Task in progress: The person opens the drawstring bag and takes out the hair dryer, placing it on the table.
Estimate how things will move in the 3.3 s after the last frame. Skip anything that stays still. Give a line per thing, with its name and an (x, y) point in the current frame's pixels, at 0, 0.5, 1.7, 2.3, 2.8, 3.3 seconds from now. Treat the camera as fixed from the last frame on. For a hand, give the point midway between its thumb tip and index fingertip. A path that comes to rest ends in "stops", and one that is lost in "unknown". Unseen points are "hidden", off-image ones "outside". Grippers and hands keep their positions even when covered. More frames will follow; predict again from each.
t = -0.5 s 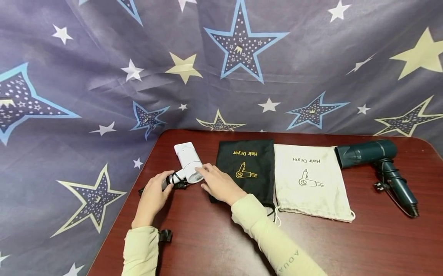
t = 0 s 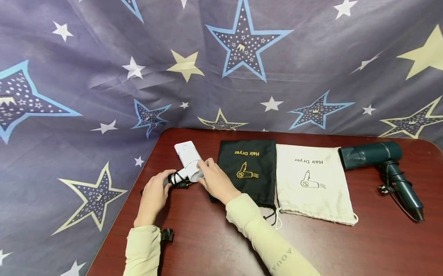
white hair dryer with black cord: (188, 169) (189, 168) (195, 162) (197, 160) (197, 159) (200, 158)
left hand: (168, 177) (171, 178) (185, 171) (189, 169) (189, 167) (204, 164)
right hand: (193, 172) (194, 167) (198, 153) (200, 150) (199, 146) (207, 150)

